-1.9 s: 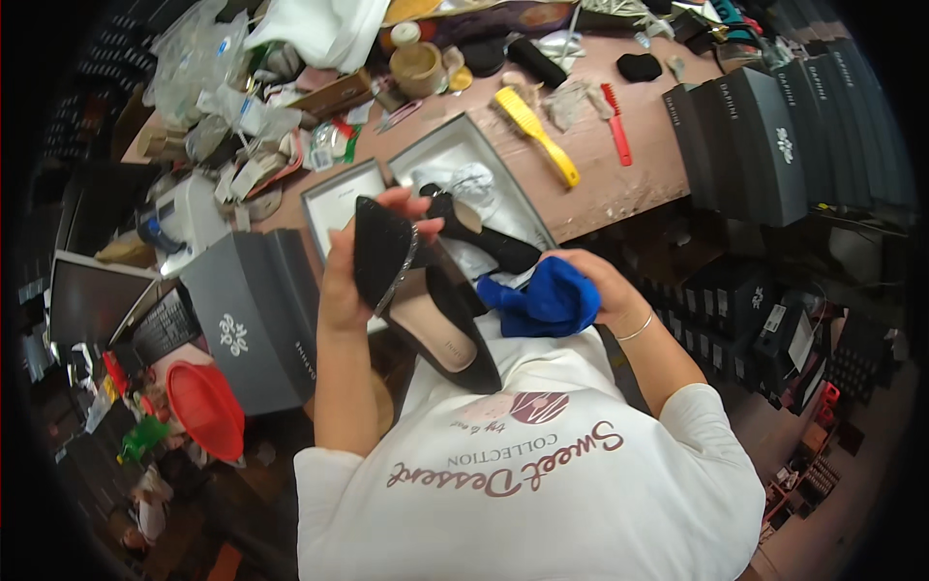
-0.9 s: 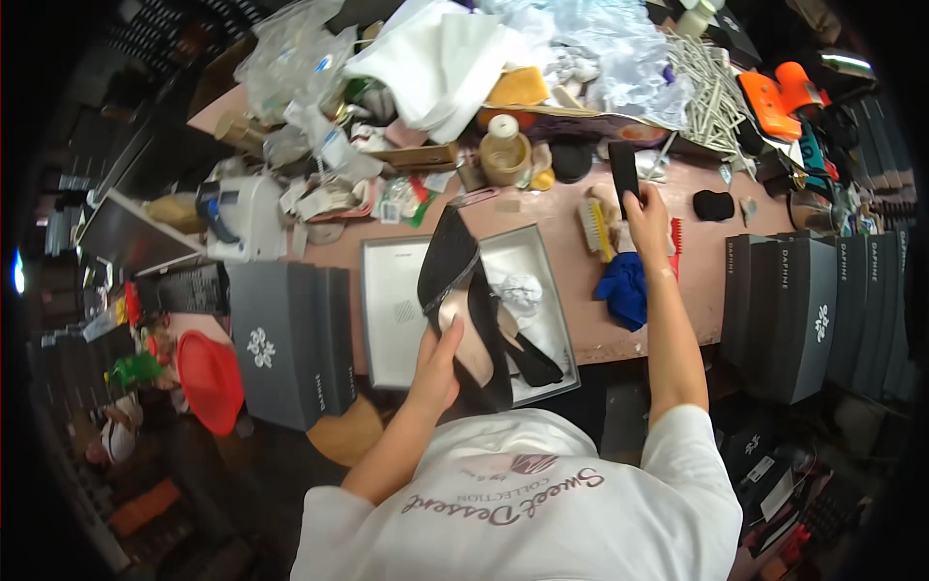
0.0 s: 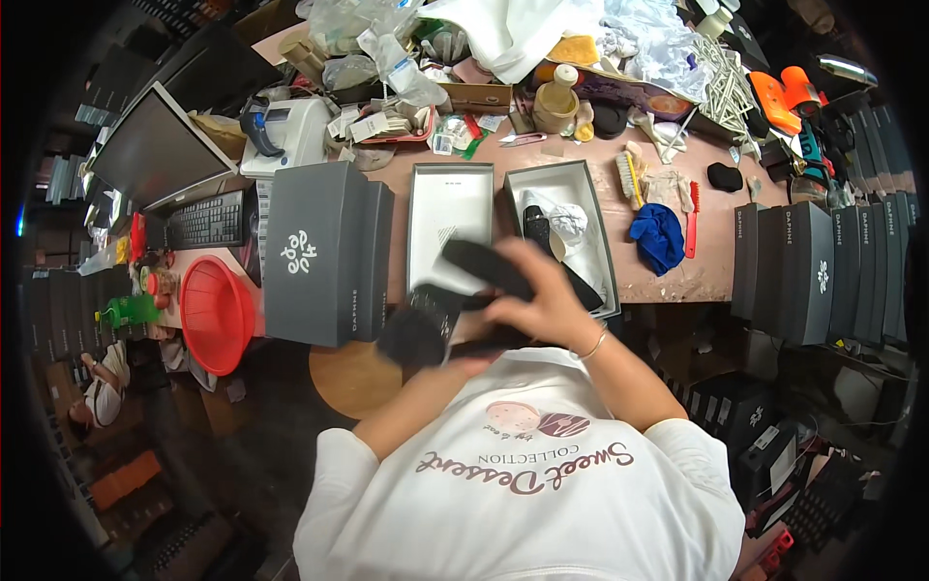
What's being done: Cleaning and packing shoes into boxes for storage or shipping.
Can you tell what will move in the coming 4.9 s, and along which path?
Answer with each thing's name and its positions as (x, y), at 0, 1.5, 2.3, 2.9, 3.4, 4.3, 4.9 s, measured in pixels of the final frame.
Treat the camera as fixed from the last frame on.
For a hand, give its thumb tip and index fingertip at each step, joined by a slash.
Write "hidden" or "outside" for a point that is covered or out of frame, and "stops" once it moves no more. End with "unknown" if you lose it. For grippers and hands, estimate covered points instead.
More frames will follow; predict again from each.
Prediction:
black high-heeled shoe: (440, 325) (464, 250) (478, 263) (506, 274) (503, 281) (506, 278) (470, 220)
long black sponge: (486, 267) (686, 170) stops
white toe insert card: hidden (573, 246) (484, 278) (494, 265) (497, 263) hidden hidden
crumpled tissue wad: (566, 221) (566, 221) (566, 221) (566, 221) (563, 217) (498, 255) (466, 196)
left hand: (474, 295)/(493, 289) (441, 282)/(436, 277) (493, 302)/(485, 278) (507, 302)/(505, 287) (498, 306)/(503, 293) (511, 303)/(507, 282) (457, 246)/(433, 220)
right hand: (503, 296)/(502, 249) (586, 242)/(585, 231) (500, 275)/(501, 265) (504, 276)/(504, 270) (558, 225)/(559, 209) (513, 269)/(515, 244) (554, 268)/(568, 239)

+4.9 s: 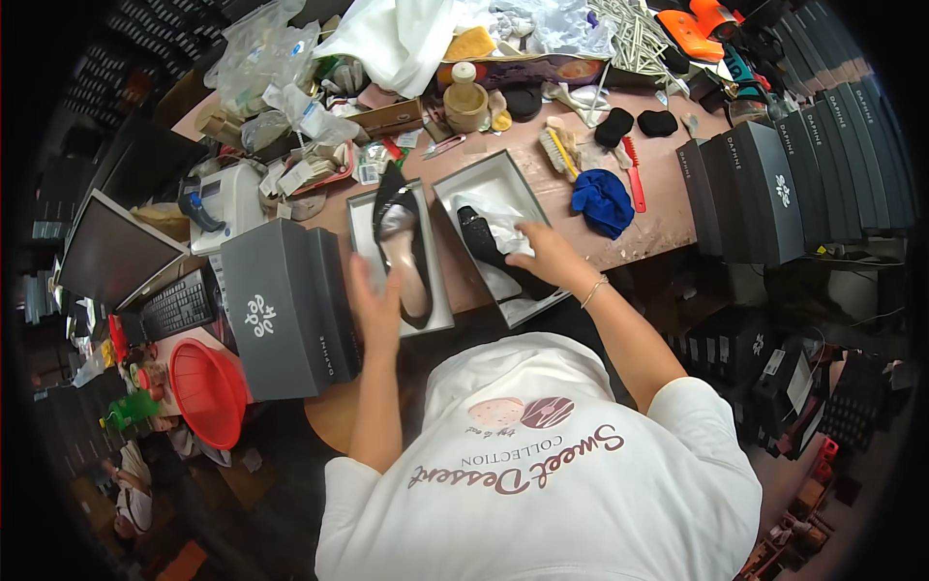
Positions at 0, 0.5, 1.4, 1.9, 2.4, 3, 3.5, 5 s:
black high-heeled shoe: (402, 244) (379, 231) stops
black high-heeled shoe: (501, 254) (466, 261) (420, 296) (412, 245) (428, 249) (451, 271) (488, 286) (500, 269)
crumpled tissue wad: (396, 221) hidden hidden hidden hidden hidden (361, 214) hidden
white wrapping paper sheet: (501, 225) (501, 225) (497, 233) (497, 210) (494, 209) (511, 222) (489, 202) (489, 202)
left hand: (400, 272)/(373, 253) (425, 242)/(479, 250) (372, 276)/(447, 277) (371, 230)/(426, 232) (388, 229)/(442, 239) (419, 246)/(472, 253) (450, 260)/(500, 255) (482, 262)/(517, 261)
right hand: (502, 265)/(510, 231) (514, 279)/(507, 255) (501, 216)/(505, 209) (520, 191)/(513, 182) (543, 286)/(540, 261) (524, 267)/(515, 245) (543, 249)/(541, 220) (505, 281)/(509, 247)

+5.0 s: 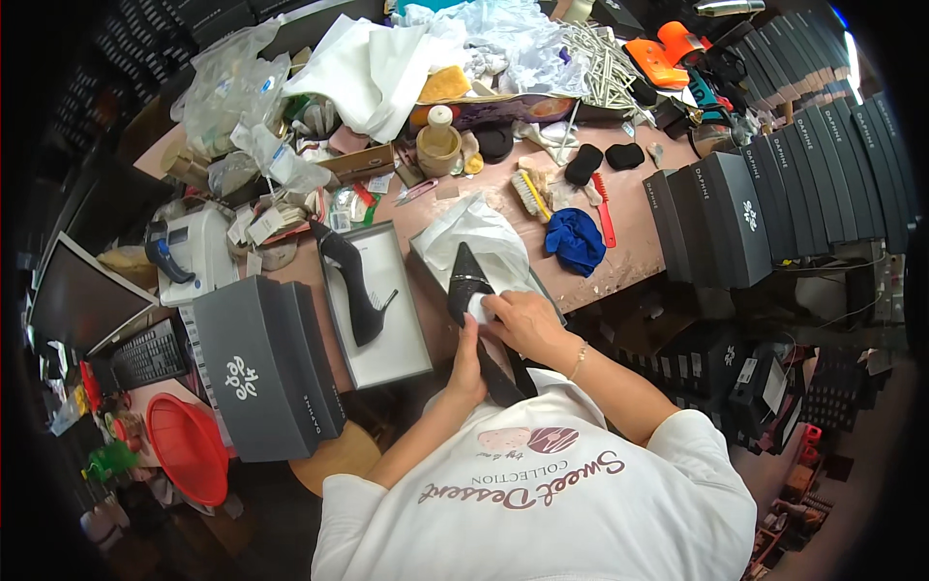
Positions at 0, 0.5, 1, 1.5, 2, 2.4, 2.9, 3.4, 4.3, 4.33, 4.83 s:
black high-heeled shoe: (356, 285) (356, 285) (382, 288) (398, 310) (395, 308) (405, 316) (403, 319) (406, 310) (384, 313) (383, 310) (378, 298)
black high-heeled shoe: (482, 320) (499, 298) (485, 282) (485, 282) (485, 282) (485, 282) (485, 282) (485, 282) (489, 289) (491, 288) (480, 305)
white toe insert card: hidden hidden hidden hidden hidden (402, 332) (405, 334) (437, 271) hidden hidden hidden
crumpled tissue wad: hidden hidden (369, 282) (387, 291) (387, 295) (400, 304) (396, 308) (404, 297) (380, 288) stops
crumpled tissue wad: (478, 306) (495, 270) (480, 263) (480, 263) (480, 263) (480, 263) (480, 263) (481, 262) (484, 262) (484, 260) (477, 278)
left hand: (464, 314)/(497, 309) (420, 316)/(387, 297) (411, 311)/(383, 298) (413, 331)/(391, 321) (411, 339)/(387, 331) (402, 345)/(391, 333) (404, 349)/(386, 335) (405, 317)/(381, 296) (383, 294)/(367, 261) (385, 290)/(366, 254) (466, 283)/(433, 232)
right hand: (487, 331)/(489, 297) (491, 279)/(496, 231) (436, 306)/(429, 292) (404, 310)/(408, 305) (400, 318)/(403, 314) (421, 332)/(416, 326) (421, 338)/(411, 321) (460, 265)/(456, 258) (500, 312)/(515, 265) (506, 306)/(519, 263) (513, 338)/(513, 284)

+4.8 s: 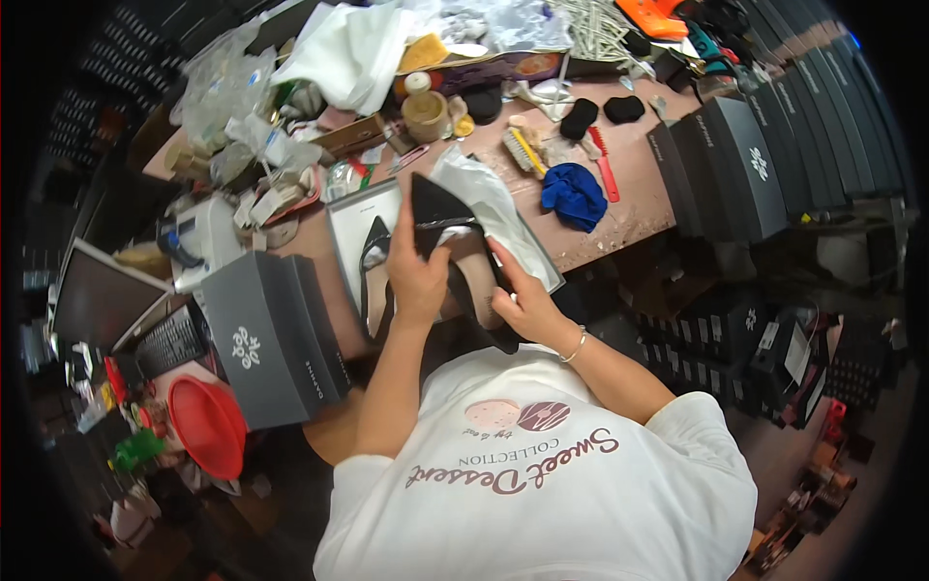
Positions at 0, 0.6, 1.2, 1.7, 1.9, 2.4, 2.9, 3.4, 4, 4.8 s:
black high-heeled shoe: (462, 261) (402, 383) (419, 269) (415, 280) (427, 323) (368, 375) (448, 256) (456, 291) (476, 264) (448, 299)
long black sponge: (578, 119) (578, 119) (574, 128) (460, 247) (455, 280) (446, 363) hidden hidden (570, 124) (572, 136)
crumpled tissue wad: (454, 234) (420, 385) (413, 270) (435, 284) hidden hidden hidden hidden hidden hidden
stained beige rag: (560, 148) (560, 148) (560, 148) (560, 148) (560, 148) (560, 148) (560, 148) (560, 148) (560, 148) (511, 134)
left hand: (445, 240)/(405, 192) (468, 275)/(500, 284) (425, 226)/(455, 223) (417, 244)/(437, 238) (383, 269)/(405, 271) (342, 306)/(374, 302) (382, 334)/(383, 291) (411, 262)/(471, 252) (451, 225)/(491, 232) (416, 257)/(454, 254)
right hand: (498, 293)/(494, 238) (469, 311)/(437, 293) (568, 118)/(588, 108) (483, 259)/(461, 239) (431, 317)/(420, 308) (429, 361)/(415, 356) (446, 308)/(440, 296) (474, 331)/(461, 325) (555, 136)/(559, 122) (485, 124)/(481, 120)

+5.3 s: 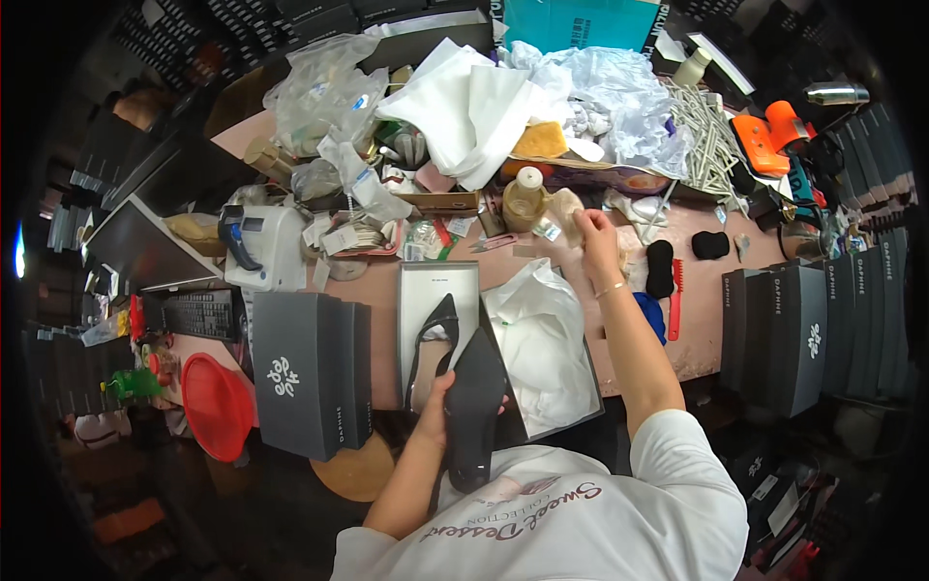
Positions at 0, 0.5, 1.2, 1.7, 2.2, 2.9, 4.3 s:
black high-heeled shoe: (473, 407) (496, 388) (483, 384) (484, 425) (485, 420) (472, 421) (459, 436)
stained beige rag: (565, 214) (532, 350) (524, 172) (649, 255) (631, 250) (481, 373) (481, 428)
clear bottle with white cap: (525, 193) (525, 193) (517, 198) (622, 206) (602, 201) (527, 189) (527, 189)
left hand: (451, 368)/(492, 370) (480, 342)/(520, 351) (455, 344)/(494, 347) (475, 377)/(517, 387) (476, 376)/(520, 383) (440, 379)/(478, 369) (434, 409)/(481, 405)
right hand: (576, 217)/(573, 215) (528, 365)/(537, 354) (528, 192)/(523, 164) (663, 243)/(661, 238) (650, 236)/(646, 231) (503, 386)/(502, 372) (486, 439)/(488, 435)

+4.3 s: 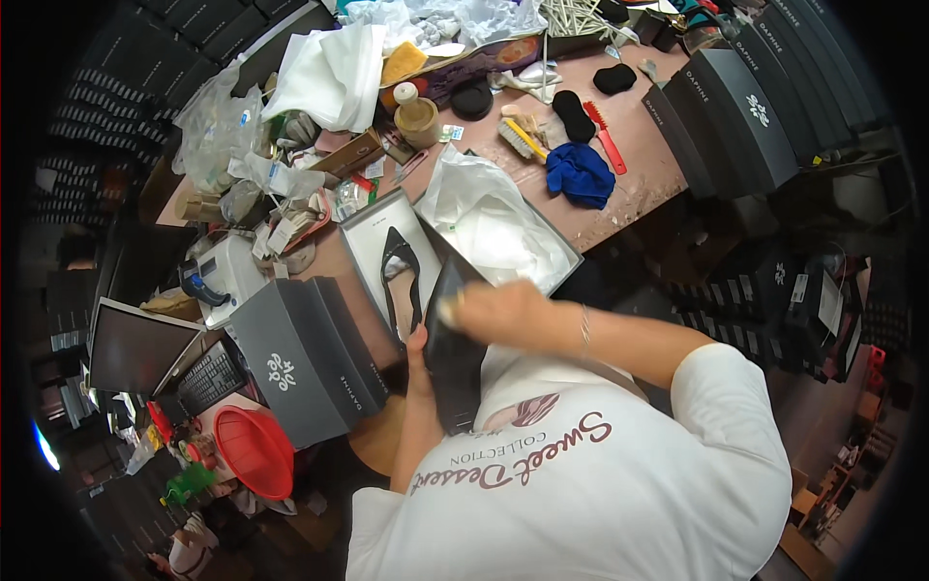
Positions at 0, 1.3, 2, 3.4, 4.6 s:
black high-heeled shoe: (401, 283) (401, 283) (401, 283) (401, 277) (466, 333)
black high-heeled shoe: (456, 349) (428, 358) (433, 353) (489, 223) (489, 223)
stained beige rag: (450, 311) (421, 345) (417, 360) (541, 170) (429, 346)
left hand: (409, 323)/(457, 304) (378, 321)/(430, 300) (397, 315)/(434, 303) (435, 248)/(403, 227) (421, 308)/(460, 293)
right hand: (466, 325)/(464, 318) (440, 366)/(433, 362) (444, 359)/(427, 358) (536, 150)/(525, 160) (444, 329)/(442, 320)

